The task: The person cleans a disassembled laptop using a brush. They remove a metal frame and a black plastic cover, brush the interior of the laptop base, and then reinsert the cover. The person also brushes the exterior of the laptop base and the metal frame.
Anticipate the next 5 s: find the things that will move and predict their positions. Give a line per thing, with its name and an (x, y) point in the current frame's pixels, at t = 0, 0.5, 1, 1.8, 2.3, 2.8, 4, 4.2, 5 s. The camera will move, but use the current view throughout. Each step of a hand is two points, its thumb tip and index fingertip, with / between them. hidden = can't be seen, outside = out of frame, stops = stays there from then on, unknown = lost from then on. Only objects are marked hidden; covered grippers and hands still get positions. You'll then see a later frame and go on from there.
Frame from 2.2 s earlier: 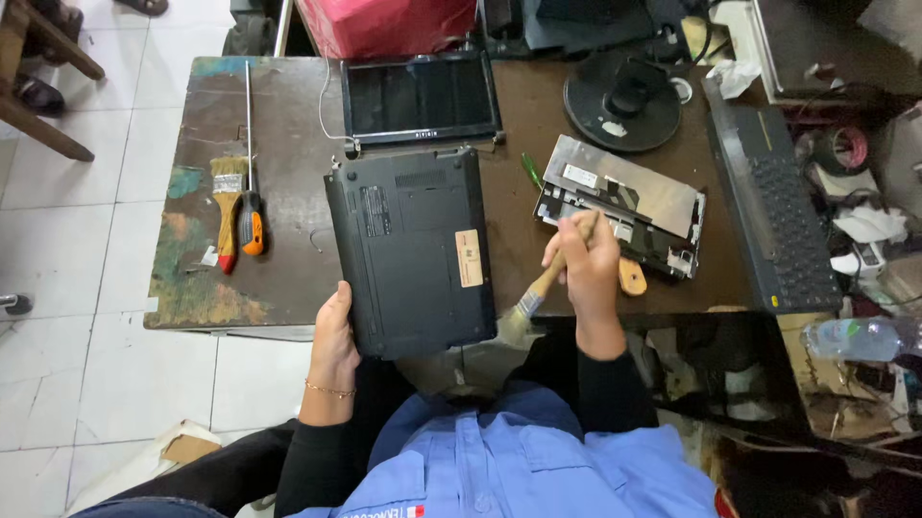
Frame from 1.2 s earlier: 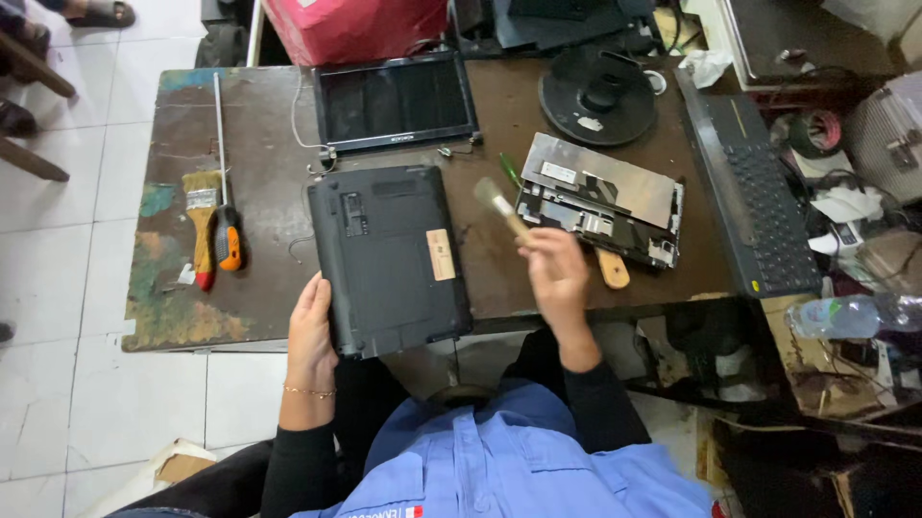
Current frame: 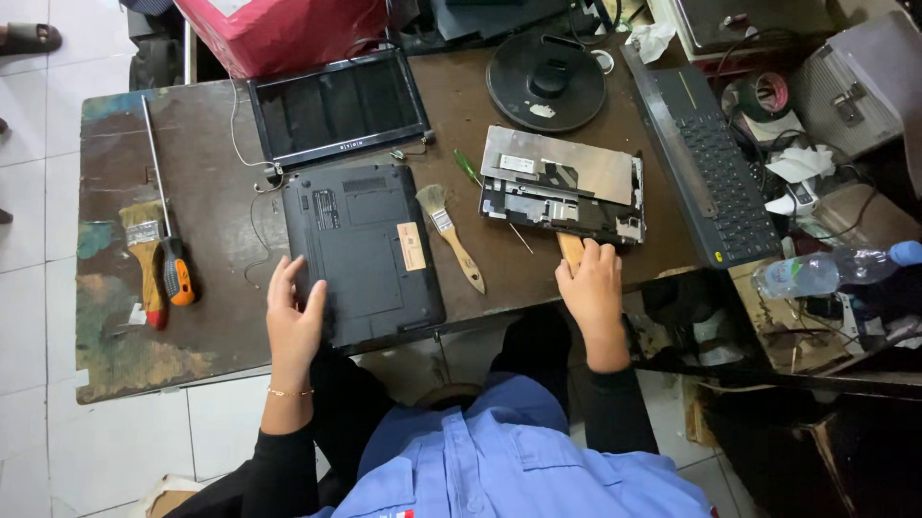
putty knife with wooden handle: (571, 249) (584, 264) (514, 288) (444, 264) (442, 261) (559, 207) (508, 230) (432, 281) (351, 246)
large black cover with metal lining: (367, 270) (367, 270) (367, 270) (367, 270) (347, 270) (258, 272) (237, 288) (271, 290) (173, 317)
left hand: (321, 285)/(300, 260) (346, 291)/(326, 259) (375, 304)/(348, 260) (397, 321)/(351, 257) (353, 307)/(343, 252) (285, 290)/(283, 282) (292, 313)/(264, 283) (320, 324)/(304, 283) (199, 335)/(194, 328)
right hand: (566, 264)/(587, 245) (596, 296)/(605, 279) (536, 315)/(534, 282) (471, 284)/(464, 260) (471, 282)/(461, 258) (562, 248)/(575, 219) (526, 269)/(531, 242) (462, 313)/(451, 287) (384, 284)/(378, 268)

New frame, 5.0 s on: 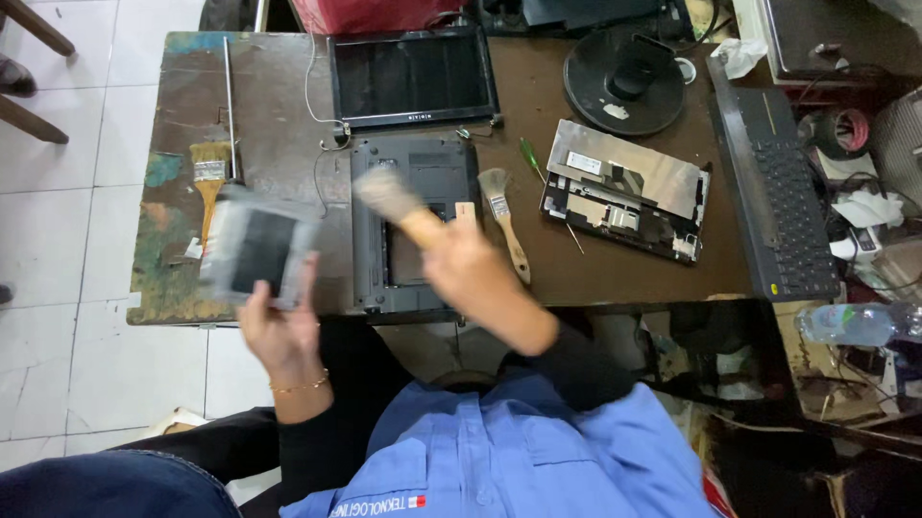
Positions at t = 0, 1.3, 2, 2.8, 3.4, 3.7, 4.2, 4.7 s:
small brush with plain wooden handle: (503, 222) (544, 208) (564, 213) (479, 242) (550, 196) (517, 203) (538, 202) (521, 248)
putty knife with wooden handle: (409, 214) (314, 236) stops
large black cover with metal lining: (261, 249) (423, 235) (409, 234) (438, 240) (421, 239) (426, 242) (416, 234) (389, 224)
left hand: (257, 275)/(254, 267) (383, 239)/(411, 221) (371, 236)/(382, 205) (430, 274)/(421, 231) (413, 268)/(398, 230) (418, 269)/(404, 234) (412, 261)/(391, 223) (390, 253)/(360, 216)
right hand: (434, 258)/(431, 241) (630, 197)/(604, 192) (592, 223)/(610, 218) (522, 229)/(536, 223) (575, 205)/(590, 207) (549, 202)/(567, 198) (570, 203)/(593, 200) (531, 225)/(547, 230)

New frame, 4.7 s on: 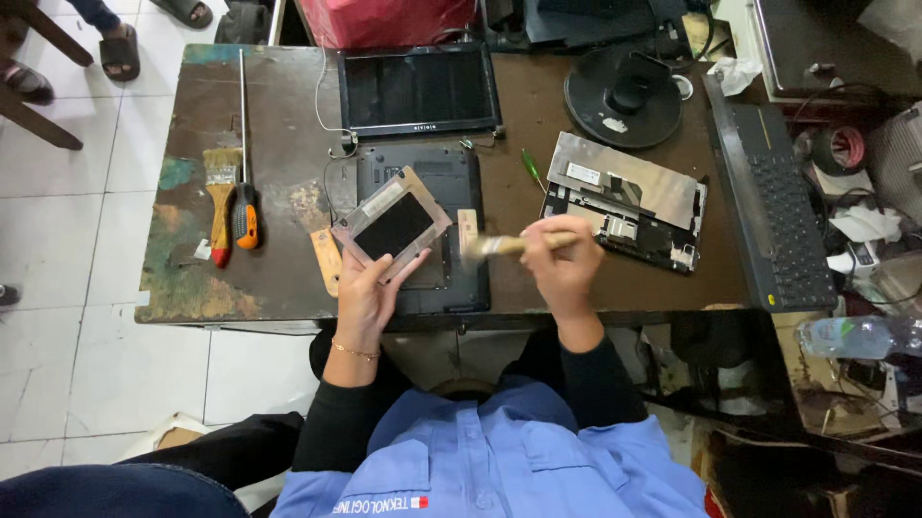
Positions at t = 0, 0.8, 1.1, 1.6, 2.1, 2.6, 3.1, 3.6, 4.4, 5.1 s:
small brush with plain wooden handle: (519, 245) (449, 263) (457, 260) (439, 265) (462, 276) (451, 256) (530, 185) (443, 227) (527, 260) (520, 272)
large black cover with metal lining: (392, 224) (434, 223) (431, 217) (415, 207) (391, 204) (402, 216) (410, 227) (422, 221) (453, 259) (408, 214)
left hand: (392, 252)/(363, 216) (430, 259)/(417, 230) (426, 253)/(411, 206) (359, 210)/(389, 191) (346, 217)/(353, 188) (360, 220)/(363, 196) (371, 234)/(372, 201) (413, 250)/(389, 201) (413, 275)/(454, 281) (359, 238)/(364, 214)
right hand: (529, 225)/(545, 230) (463, 281)/(490, 297) (479, 268)/(502, 288) (451, 279)/(476, 288) (473, 281)/(488, 293) (472, 253)/(488, 240) (544, 201)/(561, 200) (481, 225)/(501, 212) (500, 244)/(488, 246) (556, 277)/(553, 266)

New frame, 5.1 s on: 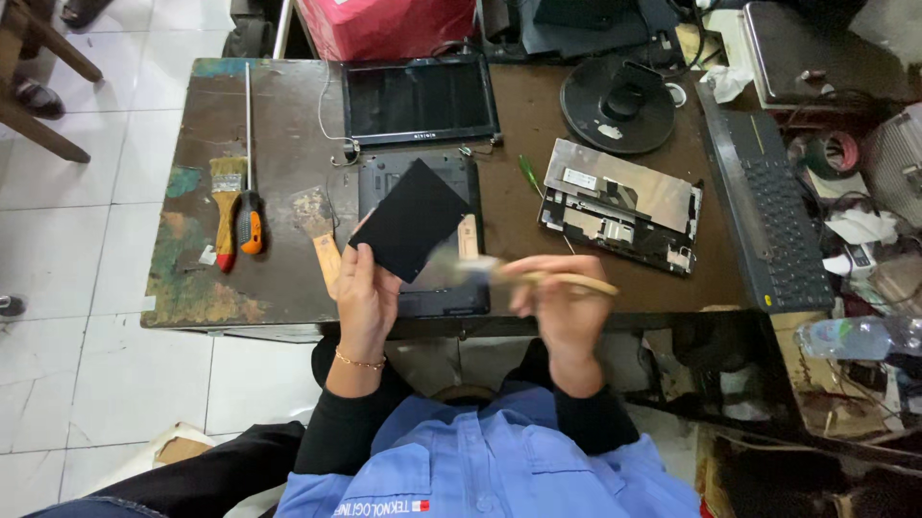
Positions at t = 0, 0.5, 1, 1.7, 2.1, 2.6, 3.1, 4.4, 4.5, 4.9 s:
small brush with plain wooden handle: (519, 273) (484, 256) (527, 251) (532, 232) (490, 253) (535, 217) (525, 245) (610, 244) (581, 253) (611, 229)
large black cover with metal lining: (411, 220) (433, 237) (412, 235) (442, 263) (448, 267) (426, 249) (408, 226) (456, 208) (510, 223) (577, 176)
left hand: (363, 243)/(368, 220) (384, 249)/(395, 225) (378, 248)/(368, 213) (425, 305)/(405, 227) (436, 280)/(417, 227) (406, 270)/(387, 221) (394, 251)/(363, 201) (430, 240)/(409, 218) (483, 243)/(469, 191) (399, 244)/(357, 194)
right hand: (553, 278)/(550, 268) (508, 243)/(507, 250) (570, 248)/(564, 249) (567, 239)/(559, 240) (525, 247)/(523, 251) (565, 215)/(561, 223) (564, 242)/(556, 242) (592, 221)/(595, 210) (556, 244)/(565, 232) (617, 175)/(624, 194)

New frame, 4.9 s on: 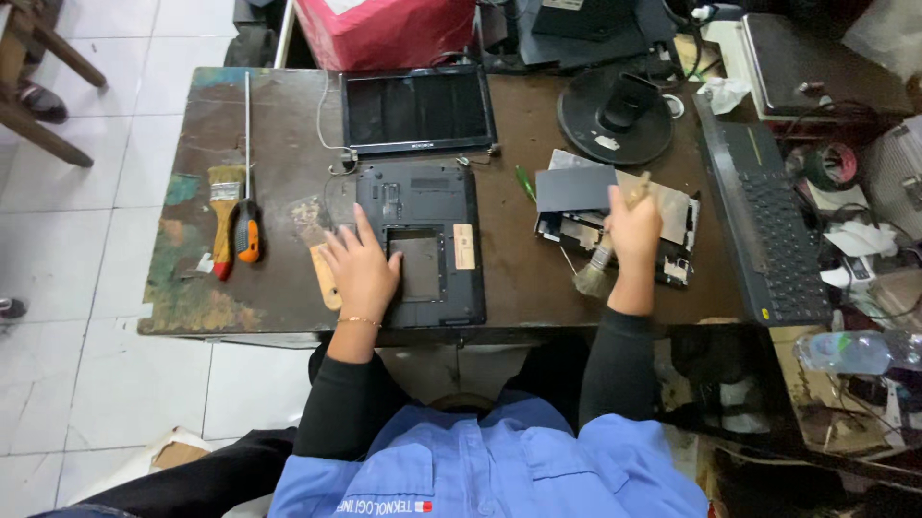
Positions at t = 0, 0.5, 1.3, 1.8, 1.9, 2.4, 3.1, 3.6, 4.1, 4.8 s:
small brush with plain wooden handle: (608, 242) (523, 213) (400, 175) (451, 171) (469, 173) (491, 183) (464, 321) (442, 250) (424, 314) (448, 260)
left hand: (397, 257)/(354, 207) (391, 267)/(356, 223) (363, 295)/(350, 270) (359, 276)/(350, 252) (372, 267)/(364, 239) (398, 297)/(390, 264) (409, 343)/(392, 286) (403, 345)/(373, 282) (395, 346)/(363, 281) (395, 347)/(357, 277)
right hand: (614, 189)/(621, 207) (544, 195)/(538, 195) (404, 157)/(407, 149) (464, 138)/(470, 136) (481, 145)/(487, 143) (495, 194)/(496, 194) (465, 339)/(462, 330) (435, 279)/(434, 272) (432, 318)/(423, 312) (450, 251)/(443, 247)

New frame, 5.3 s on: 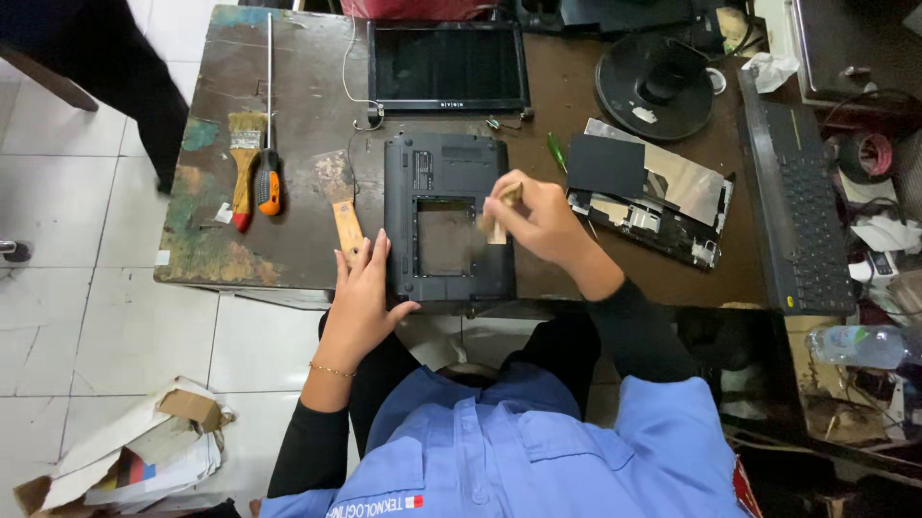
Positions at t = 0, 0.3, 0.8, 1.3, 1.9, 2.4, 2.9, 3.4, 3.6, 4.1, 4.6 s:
small brush with plain wooden handle: (498, 213) (490, 193) (475, 210) (541, 215) (537, 211) (537, 211) (537, 211) (557, 181) (566, 149) (533, 134) (645, 138)
small black plastic cover: (461, 178) (461, 178) (461, 178) (461, 178) (461, 178) (461, 178) (467, 184) (476, 175) (471, 161) (375, 162) (487, 134)
left hand: (414, 311)/(386, 240) (414, 311)/(387, 240) (419, 301)/(386, 234) (450, 219)/(449, 174) (469, 214)/(467, 164) (468, 214)/(466, 168) (465, 217)/(457, 166) (467, 195)/(471, 162) (464, 170)/(463, 156) (371, 173)/(371, 169) (466, 147)/(470, 139)
right hand: (486, 210)/(489, 203) (487, 191)/(490, 184) (479, 233)/(474, 221) (533, 262)/(531, 247) (524, 269)/(527, 242) (525, 266)/(528, 244) (527, 261)/(529, 242) (575, 211)/(572, 204) (590, 174)/(597, 161) (550, 140)/(568, 118) (676, 149)/(705, 140)

